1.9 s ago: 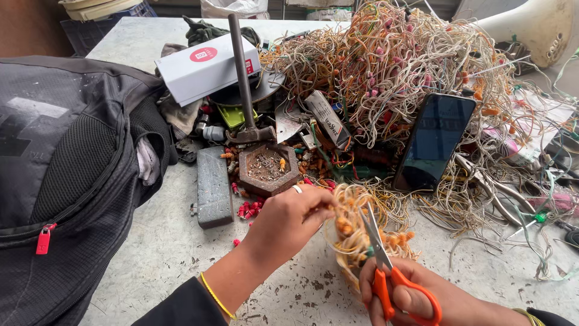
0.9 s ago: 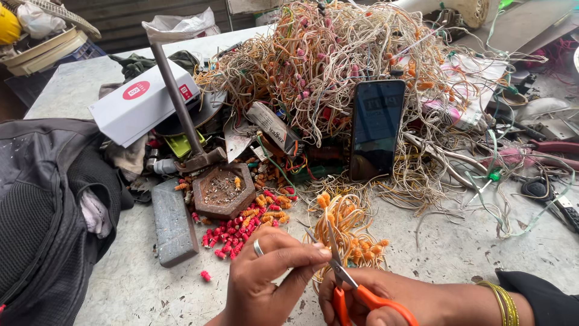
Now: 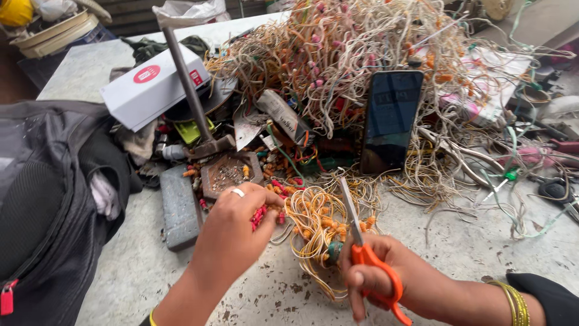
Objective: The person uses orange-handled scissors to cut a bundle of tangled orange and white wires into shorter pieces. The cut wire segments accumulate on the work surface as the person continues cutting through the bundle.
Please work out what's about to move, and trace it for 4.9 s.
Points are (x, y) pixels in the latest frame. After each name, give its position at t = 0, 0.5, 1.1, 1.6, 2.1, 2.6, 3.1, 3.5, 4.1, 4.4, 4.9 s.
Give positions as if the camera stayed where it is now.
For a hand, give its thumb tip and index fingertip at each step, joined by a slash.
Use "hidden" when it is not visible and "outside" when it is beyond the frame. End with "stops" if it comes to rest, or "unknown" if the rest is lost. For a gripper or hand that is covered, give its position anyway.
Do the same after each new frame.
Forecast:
orange-handled scissors: (362, 249) (360, 254) (341, 273) (343, 275) (355, 276) (354, 274) (354, 258) (350, 263) (348, 281) (350, 280) (359, 291)
small orange and white wire bundle: (320, 231) (322, 234) (333, 225) (328, 223) (339, 226) (334, 229) (315, 245) (307, 249) (326, 240) (334, 241) (337, 247)
left hand: (273, 211)/(278, 203) (296, 237)/(289, 211) (300, 220)/(304, 202) (293, 214)/(298, 203) (323, 248)/(323, 235) (326, 253)/(329, 242) (277, 217)/(283, 204) (271, 233)/(273, 223) (298, 230)/(305, 218) (313, 254)/(324, 244) (316, 272)/(327, 264)
right hand: (352, 274)/(355, 279) (358, 295)/(324, 258) (347, 295)/(325, 297) (358, 303)/(334, 306) (393, 298)/(342, 318) (378, 289)/(350, 315) (353, 275)/(352, 292) (358, 276)/(346, 300) (365, 293)/(343, 324) (391, 292)/(346, 325) (401, 302)/outside

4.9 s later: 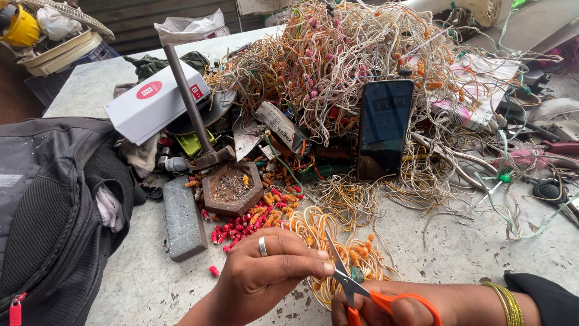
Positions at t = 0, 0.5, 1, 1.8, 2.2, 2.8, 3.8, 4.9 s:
orange-handled scissors: (358, 292) (353, 286) (350, 261) (347, 294) (342, 293) (345, 288) (354, 245) (353, 249)
small orange and white wire bundle: (335, 249) (325, 264) (266, 247) (266, 247) (266, 247) (266, 247) (302, 266) (306, 254)
left hand: (317, 275)/(327, 266) (311, 261)/(317, 248) (261, 219)/(264, 211) (348, 300)/(346, 235) (345, 300)/(347, 234) (353, 315)/(338, 228) (306, 257)/(303, 244) (299, 270)/(293, 250)
right hand: (398, 301)/outside (356, 310)/(368, 318) (343, 286)/(341, 289) (359, 314)/(342, 269) (341, 323)/(326, 285) (341, 315)/(330, 243) (343, 273)/(335, 242) (339, 274)/(336, 239)

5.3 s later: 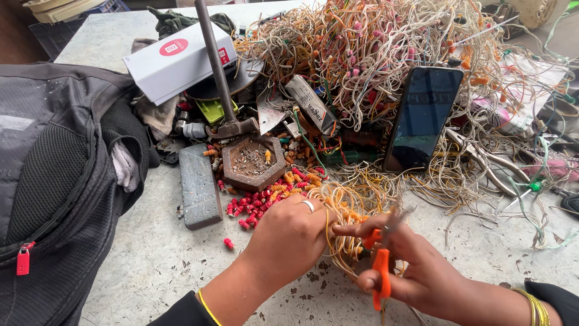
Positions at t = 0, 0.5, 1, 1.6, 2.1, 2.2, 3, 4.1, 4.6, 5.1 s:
orange-handled scissors: (381, 254) (386, 233) (368, 269) (369, 249) (380, 246) (379, 246) (375, 252) (410, 220) (408, 227) (397, 229)
small orange and white wire bundle: (347, 226) (350, 212) (349, 222) (349, 214) (359, 212) (359, 212) (348, 234) (345, 214) (348, 221) (346, 221)
left hand: (331, 228)/(329, 224) (319, 200)/(321, 198) (325, 199)/(328, 189) (328, 201)/(328, 191) (345, 222)/(349, 211) (346, 223)/(350, 212) (334, 210)/(338, 203) (335, 241)/(345, 233) (345, 230)/(342, 219) (336, 250)/(342, 232)
right hand: (364, 281)/(360, 234) (368, 262)/(367, 222) (389, 298)/(348, 284) (396, 242)/(358, 285) (423, 253)/(359, 282) (420, 251)/(358, 282) (375, 269)/(378, 280) (395, 242)/(382, 217) (391, 251)/(377, 223) (379, 250)/(370, 222)

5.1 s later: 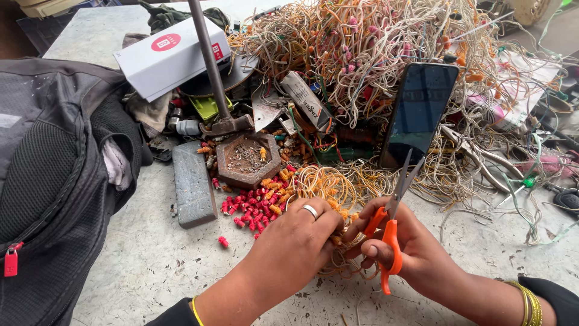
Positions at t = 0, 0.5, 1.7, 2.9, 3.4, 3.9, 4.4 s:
orange-handled scissors: (390, 225) (385, 222) (382, 253) (375, 257) (365, 255) (378, 253) (396, 230)
small orange and white wire bundle: (338, 217) (337, 216) (352, 211) (366, 219) (361, 219) (329, 233) (325, 240)
left hand: (329, 246)/(335, 228) (324, 247)/(331, 233) (331, 207)/(338, 196) (341, 237)/(353, 228) (344, 229)/(350, 218) (297, 193)/(296, 185) (310, 220)/(316, 214)
right hand: (372, 245)/(363, 218) (367, 249)/(358, 218) (371, 289)/(347, 248) (423, 256)/(354, 304) (383, 268)/(350, 288) (385, 278)/(369, 283) (411, 236)/(374, 246)

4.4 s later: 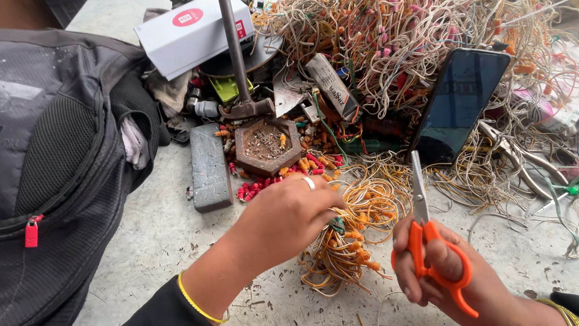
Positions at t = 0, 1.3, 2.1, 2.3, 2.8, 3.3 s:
orange-handled scissors: (425, 231) (426, 231) (447, 259) (430, 240) (441, 237) (439, 256)
small orange and white wire bundle: (348, 235) (360, 220) (381, 213) (375, 211) (380, 217) (382, 217)
left hand: (333, 214)/(340, 207) (361, 239)/(359, 223) (383, 240)/(365, 226) (371, 224)/(357, 215) (358, 209)/(369, 194) (354, 204)/(361, 190)
right hand: (443, 240)/(398, 245) (429, 261)/(384, 226) (391, 277)/(390, 239) (397, 252)/(387, 226) (410, 265)/(397, 216) (406, 273)/(397, 242)

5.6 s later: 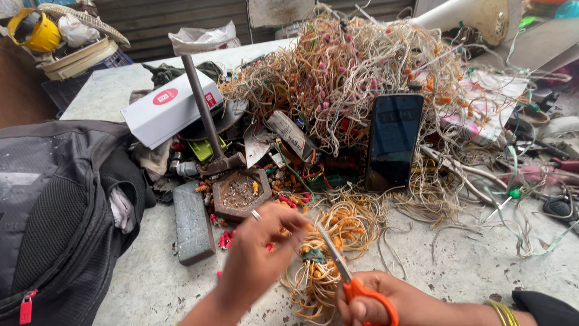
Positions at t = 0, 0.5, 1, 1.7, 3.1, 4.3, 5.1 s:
orange-handled scissors: (350, 285) (349, 301) (347, 318) (352, 283) (349, 297) (391, 242) (391, 248)
small orange and white wire bundle: (327, 254) (327, 254) (332, 244) (331, 242) (351, 238) (329, 251) (312, 261)
left hand: (303, 233)/(302, 226) (350, 296)/(353, 266) (318, 239)/(323, 235) (324, 255)/(329, 246) (323, 267)/(328, 262) (331, 272)/(333, 263) (323, 250)/(314, 247)

